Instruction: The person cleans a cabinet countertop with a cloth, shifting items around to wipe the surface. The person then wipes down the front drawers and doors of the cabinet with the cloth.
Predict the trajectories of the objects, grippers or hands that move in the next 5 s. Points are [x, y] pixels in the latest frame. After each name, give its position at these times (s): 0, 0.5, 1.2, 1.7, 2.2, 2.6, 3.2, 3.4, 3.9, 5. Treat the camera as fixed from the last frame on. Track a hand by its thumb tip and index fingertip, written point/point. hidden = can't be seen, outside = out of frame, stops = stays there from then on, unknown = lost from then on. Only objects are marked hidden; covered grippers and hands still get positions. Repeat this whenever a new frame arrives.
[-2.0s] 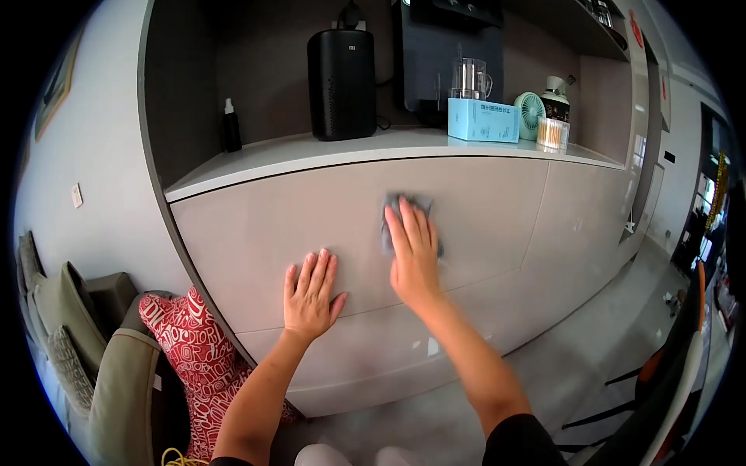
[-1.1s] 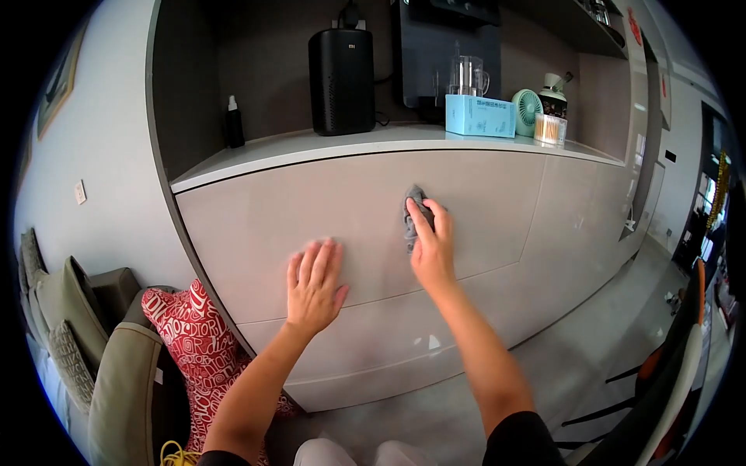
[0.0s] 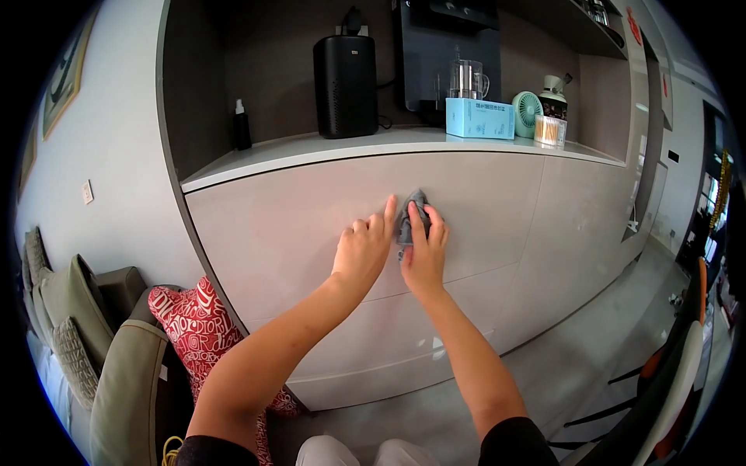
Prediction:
gray cleaning cloth: [414, 219] [414, 221] [423, 206] [398, 213] [410, 202] [442, 214] [286, 203] [263, 238] [254, 288] [307, 305]
left hand: [366, 238]/[390, 199] [367, 239]/[392, 199] [349, 262]/[351, 217] unknown
right hand: [412, 246]/[410, 207] [412, 247]/[411, 207] [421, 215]/[418, 189] [405, 219]/[394, 199] [410, 209]/[409, 184] [420, 220]/[440, 192] [286, 224]/[283, 183] [274, 255]/[250, 227] [254, 307]/[227, 291] [306, 318]/[289, 299]

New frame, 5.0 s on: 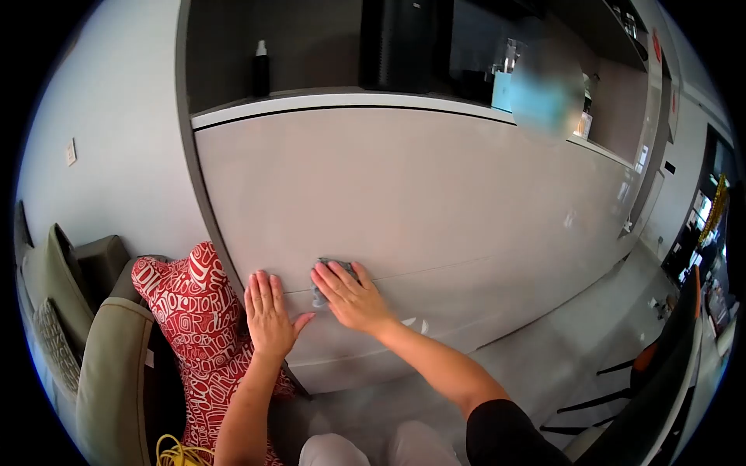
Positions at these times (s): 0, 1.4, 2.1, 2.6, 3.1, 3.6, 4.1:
gray cleaning cloth: [333, 278] [513, 251] [500, 282] [469, 313] [441, 289] [376, 289] [291, 325]
left hand: [310, 315]/[269, 274] [441, 295]/[443, 249] [435, 290]/[450, 257] [402, 320]/[422, 298] [352, 351]/[350, 320] [320, 355]/[293, 330] [305, 382]/[275, 361]
right hand: [330, 295]/[312, 271] [510, 248]/[534, 237] [509, 276]/[524, 277] [476, 309]/[489, 311] [416, 296]/[442, 278] [356, 307]/[363, 283] [306, 340]/[283, 331]

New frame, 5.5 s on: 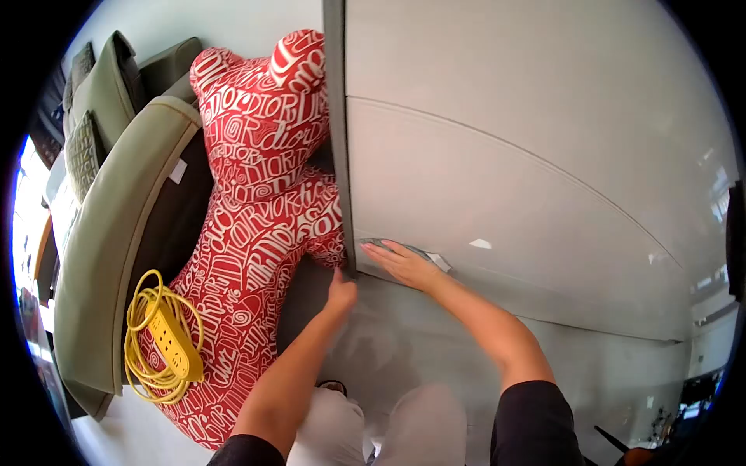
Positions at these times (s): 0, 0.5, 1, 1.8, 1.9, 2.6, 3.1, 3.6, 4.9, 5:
gray cleaning cloth: [394, 248] [393, 254] [431, 285] [518, 297] [505, 295] [529, 296] [564, 303] [509, 308] hidden hidden
left hand: [351, 289]/[336, 266] [357, 271]/[360, 252] [356, 288]/[354, 271] [431, 305]/[445, 288] [445, 303]/[465, 291] [498, 289]/[523, 286] [496, 287]/[521, 288] [493, 285]/[519, 286] [724, 252]/[732, 246] unknown
right hand: [393, 267]/[371, 250] [395, 270]/[372, 254] [426, 292]/[409, 283] [508, 302]/[523, 287] [494, 299]/[518, 289] [527, 291]/[548, 297] [579, 302]/[583, 310] [532, 309]/[530, 315] unknown

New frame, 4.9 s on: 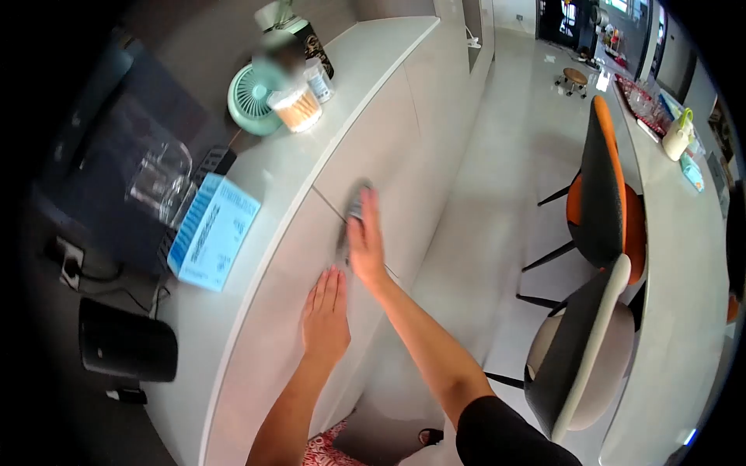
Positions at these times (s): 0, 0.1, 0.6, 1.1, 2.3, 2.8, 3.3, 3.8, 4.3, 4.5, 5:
gray cleaning cloth: [354, 214] [347, 173] [399, 94] [399, 183] [422, 216] [414, 239] [408, 259] [425, 217] [423, 232] [425, 244] [408, 259]
left hand: [338, 310]/[338, 275] [337, 289]/[332, 250] [349, 192]/[350, 159] [366, 205]/[369, 174] [394, 257]/[396, 238] [396, 258]/[399, 242] [405, 264]/[408, 248] [412, 257]/[416, 242] [409, 259]/[415, 243] [410, 258]/[415, 244] [413, 256]/[411, 236]
right hand: [353, 220]/[365, 191] [343, 191]/[357, 159] [389, 107]/[407, 82] [396, 185]/[409, 170] [420, 215]/[428, 203] [409, 246]/[419, 233] [402, 265]/[413, 252] [425, 218]/[431, 207] [422, 230]/[430, 219] [426, 235]/[432, 230] [398, 266]/[409, 254]

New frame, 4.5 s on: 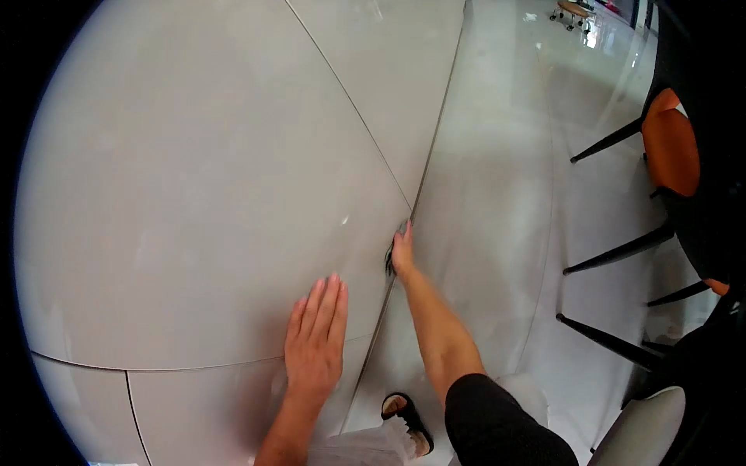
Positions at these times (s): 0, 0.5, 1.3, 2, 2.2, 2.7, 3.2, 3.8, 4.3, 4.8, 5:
gray cleaning cloth: [394, 247] [342, 307] hidden hidden outside outside outside outside [389, 39] [389, 70] [402, 12]
left hand: [330, 324]/[340, 287] [328, 331]/[308, 278] unknown
right hand: [394, 232]/[406, 219] [322, 324]/[344, 294] unknown

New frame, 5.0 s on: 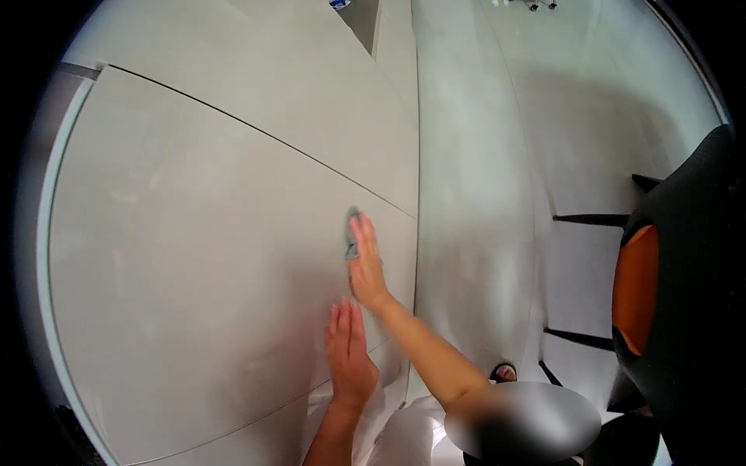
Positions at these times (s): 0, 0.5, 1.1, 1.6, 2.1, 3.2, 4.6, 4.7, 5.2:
gray cleaning cloth: [352, 238] [401, 241] [408, 253] [392, 312] [405, 233] hidden hidden hidden hidden
left hand: [354, 342]/[352, 305] [370, 324]/[369, 292] [373, 329]/[376, 299] [374, 330]/[373, 304] [375, 330]/[375, 305] unknown
right hand: [354, 254]/[355, 219] [398, 240]/[405, 221] [403, 252]/[410, 237] [385, 324]/[392, 303] [402, 230]/[408, 216] unknown

